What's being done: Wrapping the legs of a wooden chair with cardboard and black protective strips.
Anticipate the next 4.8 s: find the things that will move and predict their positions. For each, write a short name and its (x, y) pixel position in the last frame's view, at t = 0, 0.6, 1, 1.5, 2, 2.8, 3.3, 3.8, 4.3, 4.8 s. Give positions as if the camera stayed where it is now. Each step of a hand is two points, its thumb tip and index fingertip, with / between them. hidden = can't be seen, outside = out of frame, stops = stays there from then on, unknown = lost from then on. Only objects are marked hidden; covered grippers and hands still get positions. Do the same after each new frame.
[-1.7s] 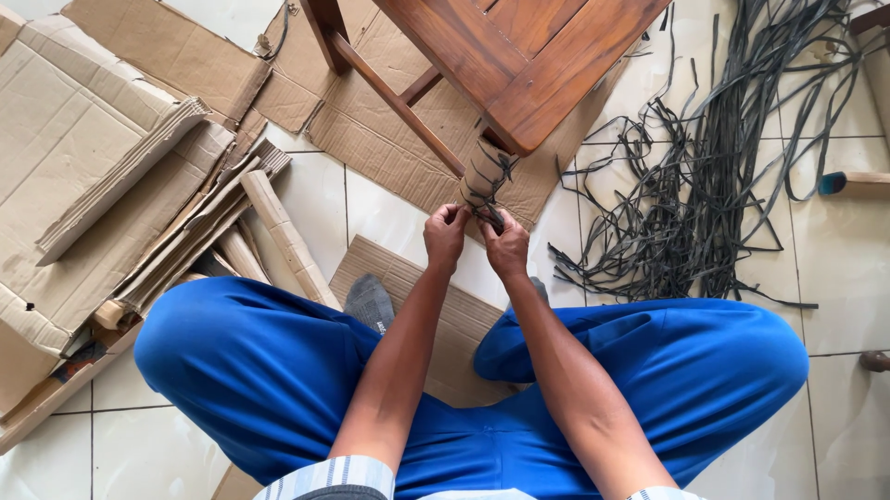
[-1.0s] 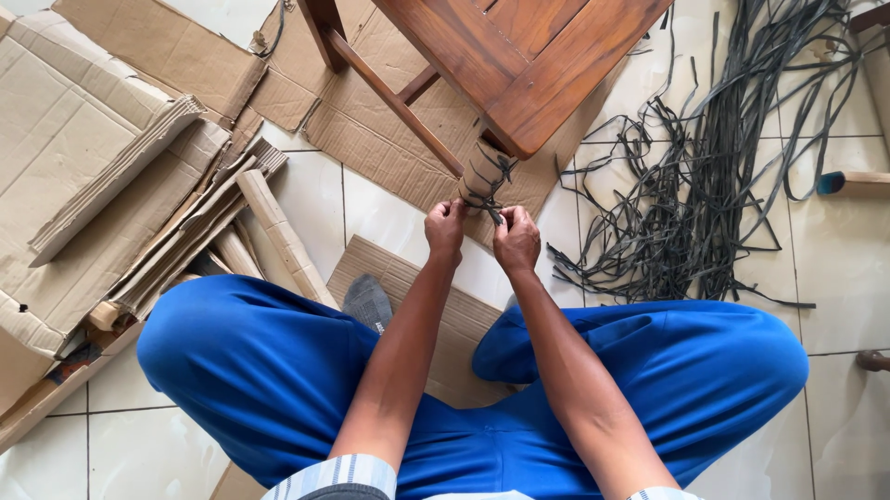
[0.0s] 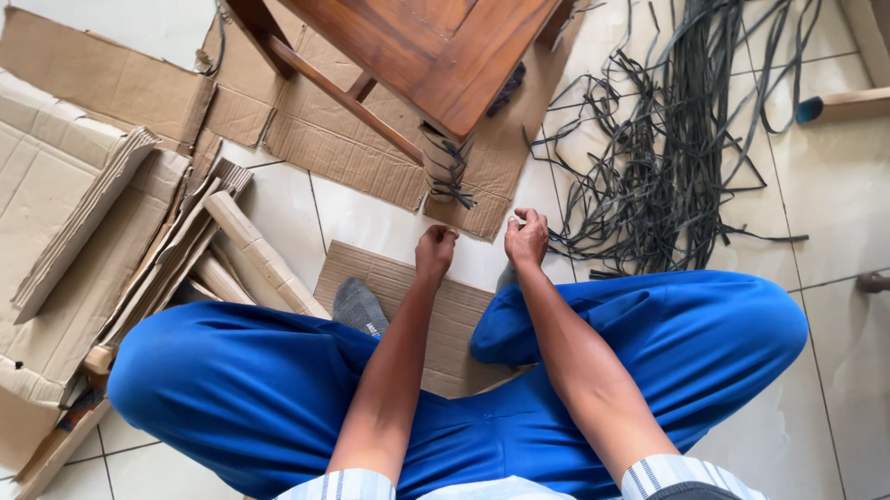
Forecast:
black rubber strip: (542, 158) (542, 158) (555, 171) (538, 184) (515, 196) (484, 188) (443, 184) (448, 223) (438, 245) (442, 249)
left hand: (455, 232)/(453, 233) (475, 265)/(467, 246) (473, 267)/(467, 248) (471, 266)/(465, 249) (466, 259)/(463, 246) (403, 202)/(386, 170) (405, 206)/(407, 203) (425, 234)/(426, 230) (431, 243)/(434, 242) (445, 249)/(443, 248)
right hand: (511, 220)/(515, 214) (548, 209)/(558, 200) (574, 204)/(573, 201) (537, 208)/(555, 196) (518, 202)/(519, 204) (481, 184)/(478, 185) (490, 192)/(491, 199) (464, 224)/(463, 222) (451, 259)/(447, 251) (440, 278)/(439, 276)

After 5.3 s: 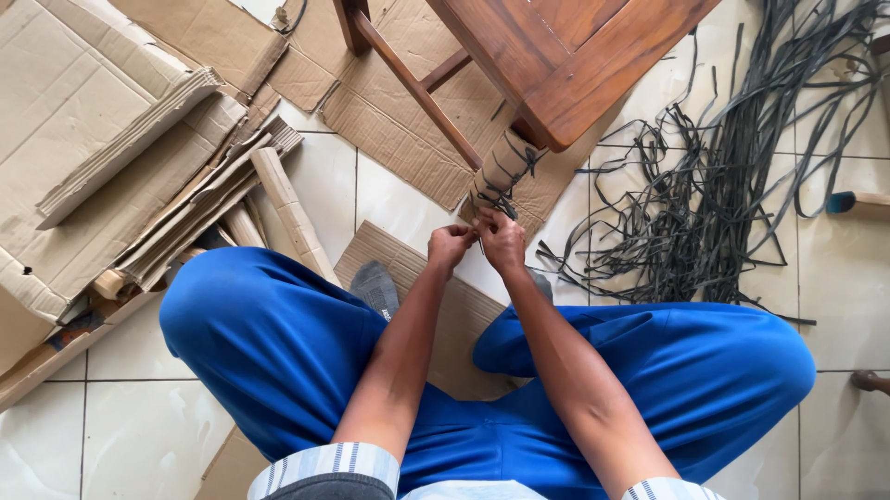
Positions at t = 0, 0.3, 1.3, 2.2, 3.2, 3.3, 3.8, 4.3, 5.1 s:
black rubber strip: (473, 228) (473, 230) (474, 218) (473, 220) (478, 207) (478, 206) (477, 203) (476, 201) (475, 212)
left hand: (475, 235)/(473, 234) (475, 243)/(475, 236) (468, 213)/(466, 219) (469, 215)/(470, 214) (459, 215)/(457, 216) (460, 211)/(458, 212) (457, 196)/(457, 199) (462, 211)/(465, 212) (470, 222)/(475, 221)
right hand: (475, 224)/(480, 214) (476, 226)/(479, 218) (481, 226)/(480, 222) (480, 227)/(476, 223) (505, 217)/(505, 215) (503, 218)/(502, 215) (493, 225)/(487, 215) (501, 224)/(494, 211) (483, 221)/(479, 207)

